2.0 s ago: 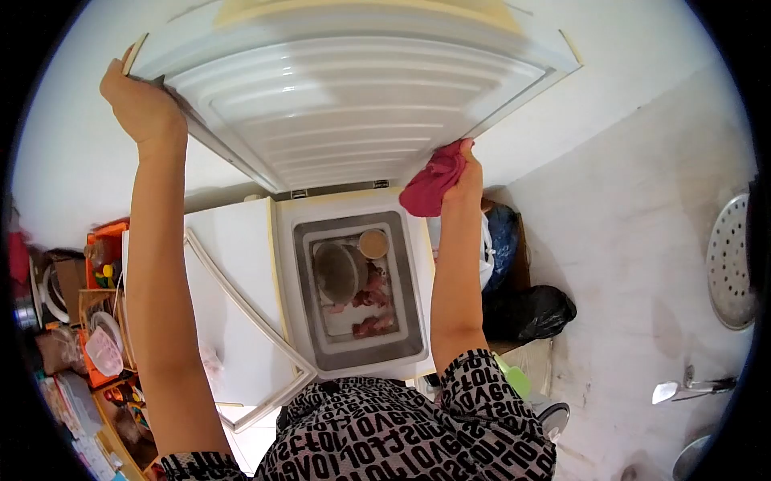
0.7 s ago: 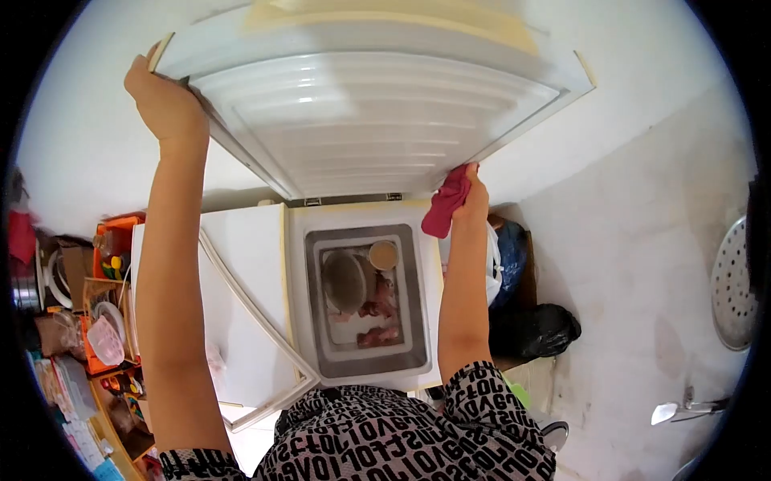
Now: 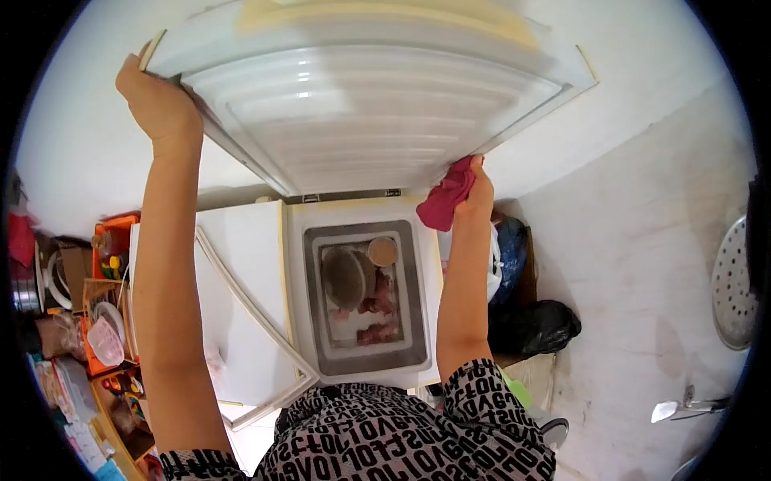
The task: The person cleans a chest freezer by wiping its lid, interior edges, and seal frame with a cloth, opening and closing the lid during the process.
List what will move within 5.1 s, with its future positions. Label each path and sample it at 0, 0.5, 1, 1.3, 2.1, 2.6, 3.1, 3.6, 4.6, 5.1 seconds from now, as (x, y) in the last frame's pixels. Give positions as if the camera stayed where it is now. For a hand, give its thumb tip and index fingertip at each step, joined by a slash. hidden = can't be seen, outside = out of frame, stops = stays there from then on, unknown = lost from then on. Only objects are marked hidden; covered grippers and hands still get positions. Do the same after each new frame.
white freezer lid with yellow handle: (365, 103) (364, 106) (368, 105) (368, 103) (384, 104) (375, 105) (427, 127) (392, 143) (342, 112) (347, 118)
pink cleaning cloth: (446, 195) (441, 198) (440, 199) (450, 195) (455, 203) (446, 201) (439, 217) (402, 208) (375, 207) (381, 207)
left hand: (132, 58)/(150, 52) (130, 59)/(148, 51) (127, 68)/(138, 59) (123, 69)/(133, 59) (103, 77)/(123, 63) (104, 84)/(129, 62) (104, 57)/(131, 38) (104, 85)/(139, 55) (124, 81)/(118, 76) (109, 83)/(136, 79)
right hand: (475, 156)/(467, 160) (476, 157)/(468, 161) (478, 156)/(468, 160) (484, 156)/(476, 164) (479, 173)/(483, 175) (465, 178)/(464, 180) (399, 217)/(410, 202) (399, 224)/(409, 211) (383, 193)/(384, 194) (398, 194)/(401, 187)

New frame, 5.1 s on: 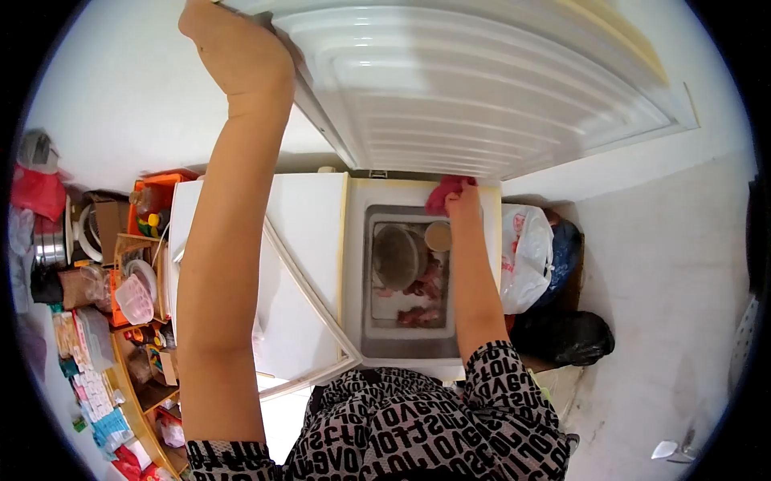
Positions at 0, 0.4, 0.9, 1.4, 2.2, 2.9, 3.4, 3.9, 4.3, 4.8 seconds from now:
white freezer lid with yellow handle: (455, 87) (446, 77) (444, 74) (456, 76) (444, 81) (456, 102) (463, 102) (484, 107) (458, 112) (457, 110)
pink cleaning cloth: (446, 192) (354, 188) (322, 165) (324, 172) (318, 163) (454, 29) (650, 86) outside (588, 30) (629, 98)
left hand: (189, 9)/(221, 11) (179, 12)/outside (257, 7)/outside (262, 18)/outside outside outside outside outside outside outside
right hand: (464, 181)/(468, 175) (366, 170)/(372, 171) (340, 140)/(340, 142) (344, 141)/(346, 141) (341, 140)/(342, 137) (533, 23)/(545, 5) (650, 120)/(677, 93) (366, 19)/outside (606, 4)/(610, 22) (666, 55)/(665, 65)

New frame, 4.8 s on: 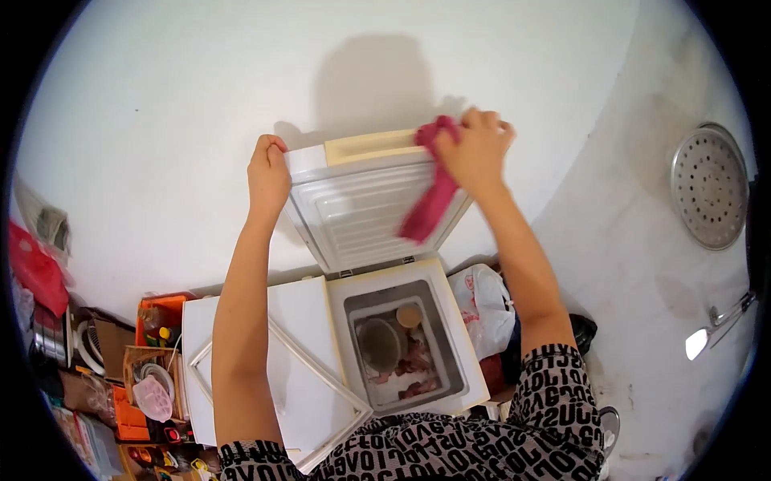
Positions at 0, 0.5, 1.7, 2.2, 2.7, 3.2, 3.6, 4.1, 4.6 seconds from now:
white freezer lid with yellow handle: (373, 202) (378, 204) (371, 186) (374, 185) (395, 187) (407, 186) (404, 183) (400, 188) (390, 192)
pink cleaning cloth: (438, 162) (424, 120) (467, 149) (445, 236) (410, 260) (387, 268) (369, 282) (354, 280) (346, 348)
left hand: (271, 147)/(283, 149) (271, 150)/(281, 152) (257, 155)/(265, 157) (243, 144)/(251, 146) (270, 143)/(277, 145) (278, 143)/(284, 144) stops
right hand: (445, 133)/(454, 134) (386, 136)/(391, 131) (473, 151)/(491, 140) (448, 234)/(452, 228) (415, 260)/(419, 256) (411, 257)/(404, 246) (401, 258)/(394, 248) (366, 269)/(358, 265) (337, 358)/(343, 346)

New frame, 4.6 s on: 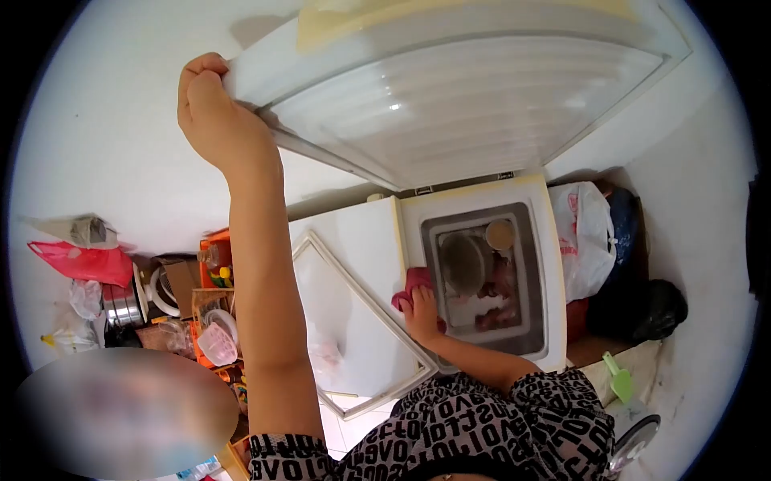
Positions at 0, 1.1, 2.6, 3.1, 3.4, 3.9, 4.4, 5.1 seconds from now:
pink cleaning cloth: (413, 289) (389, 244) (532, 194) (525, 201) stops
left hand: (206, 74)/(226, 61) (197, 83)/(220, 71) (188, 91)/(206, 79) (182, 95)/(200, 79) (181, 95)/(199, 79) (179, 94)/(197, 75) stops
right hand: (401, 301)/(410, 286) (389, 272)/(388, 257) (534, 204)/(543, 188) (540, 180)/(541, 175) (542, 174)/(550, 177) (533, 176)/(530, 173) (533, 174)/(529, 172) (541, 177)/(535, 173)

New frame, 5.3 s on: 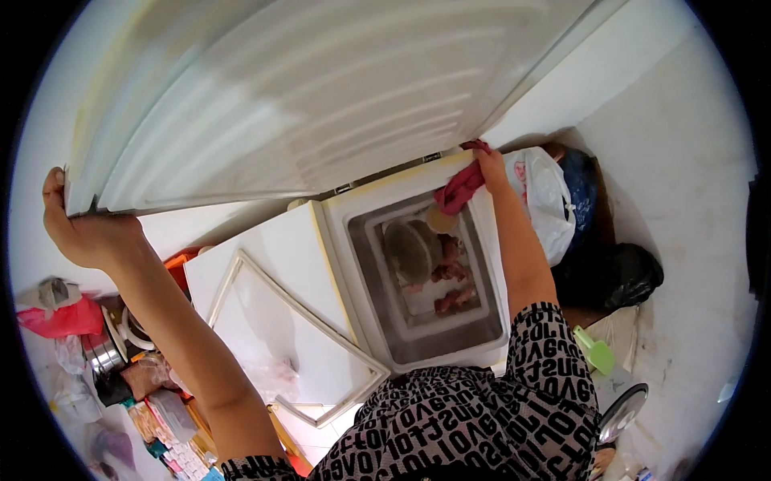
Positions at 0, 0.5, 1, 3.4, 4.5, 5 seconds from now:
white freezer lid with yellow handle: (313, 90) (314, 88) (312, 104) (286, 323) (386, 453) (385, 459)
pink cleaning cloth: (461, 184) (461, 184) (487, 287) (379, 337) (546, 357) (472, 429)
white rectangular seal frame: (293, 340) (293, 340) (293, 340) (293, 340) (293, 340) (281, 358)
left hand: (55, 195)/(62, 164) (56, 187)/(65, 160) (61, 182)/(69, 154) (85, 309)/(101, 300) (309, 456)/(306, 452) (375, 401)/(341, 388)
right hand: (475, 151)/(469, 149) (475, 147)/(487, 137) (499, 298)/(514, 271) (387, 375)/(373, 364) (575, 363)/(577, 354) (511, 428)/(502, 387)

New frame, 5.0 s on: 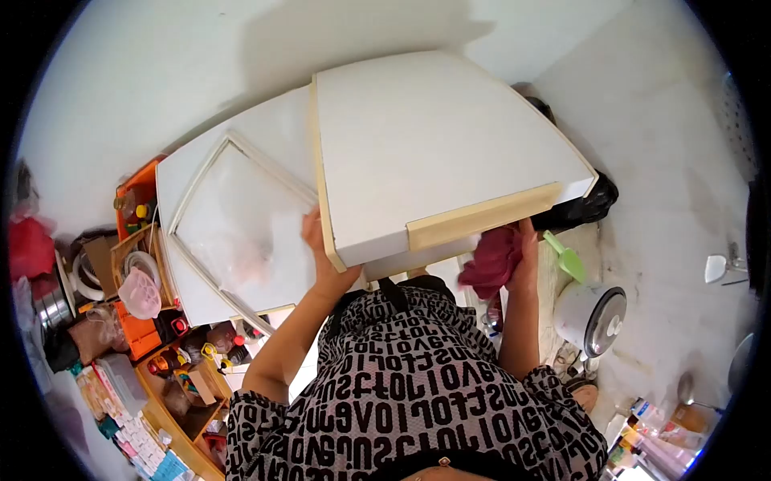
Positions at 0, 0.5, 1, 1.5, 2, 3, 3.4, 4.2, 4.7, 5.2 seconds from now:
white freezer lid with yellow handle: (440, 147) (440, 147) (440, 147) (442, 160) (431, 168) (410, 158) stops
pink cleaning cloth: (492, 259) (400, 273) (504, 214) (489, 274) (498, 261) (360, 275) (329, 257) (461, 224) (718, 220) (563, 346)
white rectangular seal frame: (259, 234) (265, 236) (259, 241) (259, 241) (259, 241) (242, 251) (231, 259) (249, 190) (539, 151) (483, 261)
left hand: (375, 254)/(342, 224) (322, 293)/(336, 272) (365, 275)/(335, 259) (366, 255)/(375, 228) (391, 274)/(400, 256) (232, 322)/(214, 331) (228, 315)/(231, 318) (212, 308)/(202, 308) (432, 238)/(427, 224) (362, 206)/(397, 212)
right hand: (536, 229)/(510, 206) (413, 255)/(412, 240) (476, 225)/(475, 218) (492, 267)/(488, 258) (505, 233)/(504, 223) (343, 265)/(350, 250) (314, 243)/(327, 229) (462, 196)/(467, 192) (709, 204)/(740, 207) (537, 338)/(550, 344)

